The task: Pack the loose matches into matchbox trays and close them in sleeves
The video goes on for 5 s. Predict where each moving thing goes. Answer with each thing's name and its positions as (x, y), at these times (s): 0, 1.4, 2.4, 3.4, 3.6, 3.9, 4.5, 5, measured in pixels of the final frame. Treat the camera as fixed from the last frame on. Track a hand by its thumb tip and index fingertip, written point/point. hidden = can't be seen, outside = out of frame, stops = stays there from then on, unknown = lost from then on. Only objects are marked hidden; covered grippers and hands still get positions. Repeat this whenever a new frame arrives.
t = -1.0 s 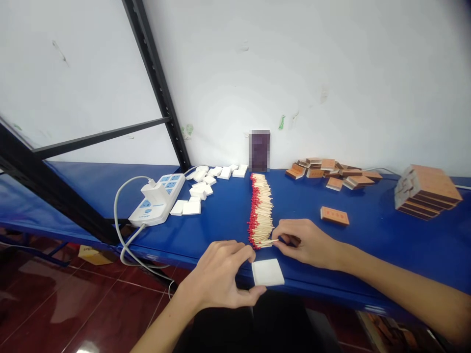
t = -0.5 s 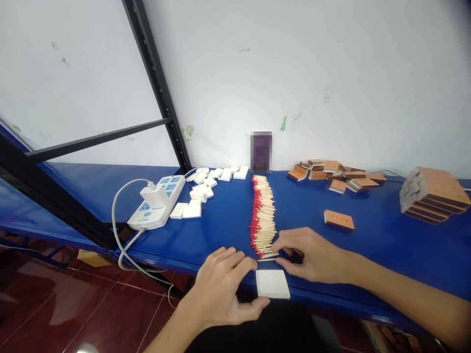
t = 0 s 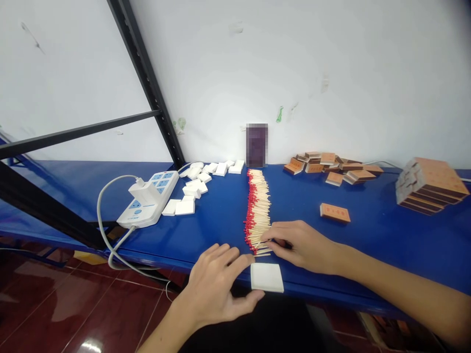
left hand: (260, 290)/(254, 262) (256, 282)/(251, 255) (256, 293)/(248, 250) (254, 293)/(251, 252) (253, 291)/(251, 251) (253, 287)/(250, 249) stops
right hand: (269, 243)/(267, 251) (278, 255)/(255, 257) (276, 253)/(254, 252) (276, 253)/(257, 256) stops

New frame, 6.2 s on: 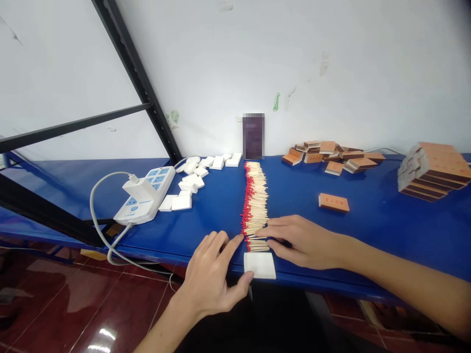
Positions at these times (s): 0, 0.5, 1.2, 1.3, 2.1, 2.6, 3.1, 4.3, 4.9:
white matchbox tray: (259, 265) (259, 265) (260, 278) stops
left hand: (247, 269)/(243, 237) (250, 273)/(244, 238) (250, 290)/(246, 267) stops
right hand: (269, 245)/(252, 241) (268, 244)/(253, 242) (274, 254)/(261, 262) (274, 254)/(261, 261) (270, 250)/(258, 260) (270, 248)/(256, 253) (270, 246)/(254, 250) (267, 247)/(265, 253) (265, 250)/(259, 250)

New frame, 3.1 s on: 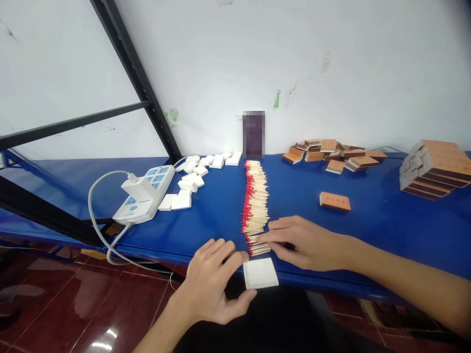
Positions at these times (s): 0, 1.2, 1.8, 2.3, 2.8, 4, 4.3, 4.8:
small bunch of red-tipped matches: (258, 247) (257, 246) (257, 247) (257, 247) (260, 245) (267, 245) stops
right hand: (271, 245)/(255, 249) (268, 246)/(265, 252) (265, 250)/(260, 249) (264, 246)/(263, 251) (266, 245)/(270, 246) (277, 247)/(278, 248) (274, 241)/(276, 246) (273, 240)/(275, 245)

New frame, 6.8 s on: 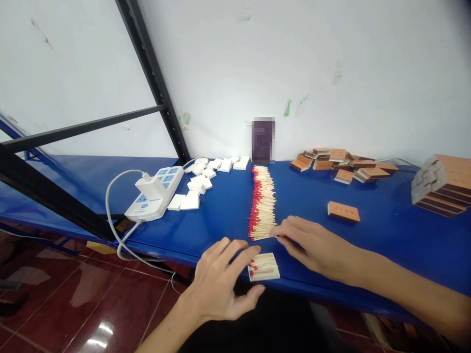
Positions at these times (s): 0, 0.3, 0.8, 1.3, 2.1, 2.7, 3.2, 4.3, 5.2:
left hand: (259, 284)/(259, 252) (250, 274)/(275, 261) (256, 276)/(262, 260) (258, 276)/(257, 263) (258, 281)/(258, 251) (259, 275)/(259, 258) (263, 286)/(252, 240) (266, 285)/(251, 238) (269, 285)/(251, 238)
right hand: (282, 240)/(271, 241) (282, 241)/(262, 238) (276, 256)/(276, 257) (269, 264)/(270, 269) (277, 271)/(272, 262) (275, 241)/(270, 244) (270, 237)/(267, 242) (271, 241)/(273, 247) (281, 270)/(273, 253)

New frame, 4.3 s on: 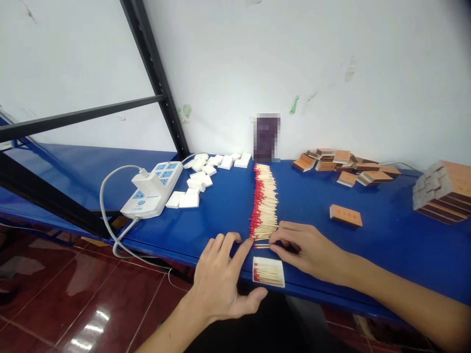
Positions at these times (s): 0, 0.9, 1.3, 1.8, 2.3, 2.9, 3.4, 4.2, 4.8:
left hand: (269, 290)/(253, 240) (272, 290)/(253, 240) (271, 288)/(253, 241) (272, 289)/(253, 242) (270, 287)/(252, 243) (270, 289)/(256, 244) (269, 287)/(256, 245) (268, 287)/(253, 246) (266, 280)/(251, 241)
right hand: (274, 244)/(275, 251) (284, 275)/(276, 257) (287, 260)/(269, 254) (284, 258)/(266, 254) (283, 257)/(269, 255) (283, 254)/(266, 250) (273, 236)/(266, 239) (273, 238)/(273, 241) (276, 244)/(278, 249)

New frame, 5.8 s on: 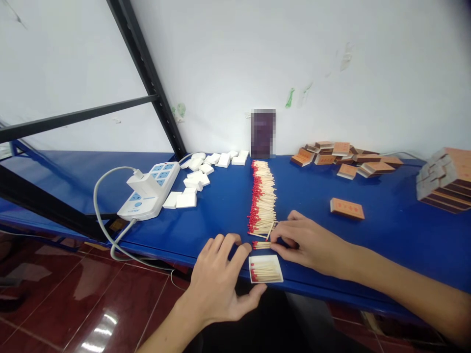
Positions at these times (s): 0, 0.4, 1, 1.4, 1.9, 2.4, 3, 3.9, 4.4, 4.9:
right hand: (271, 244)/(277, 250) (272, 244)/(273, 249) (274, 242)/(275, 247) (274, 242)/(275, 248) (274, 244)/(276, 250) (275, 246)/(278, 253) (275, 232)/(267, 235) (273, 238)/(273, 243) (272, 237)/(272, 241) (268, 242)/(264, 245)

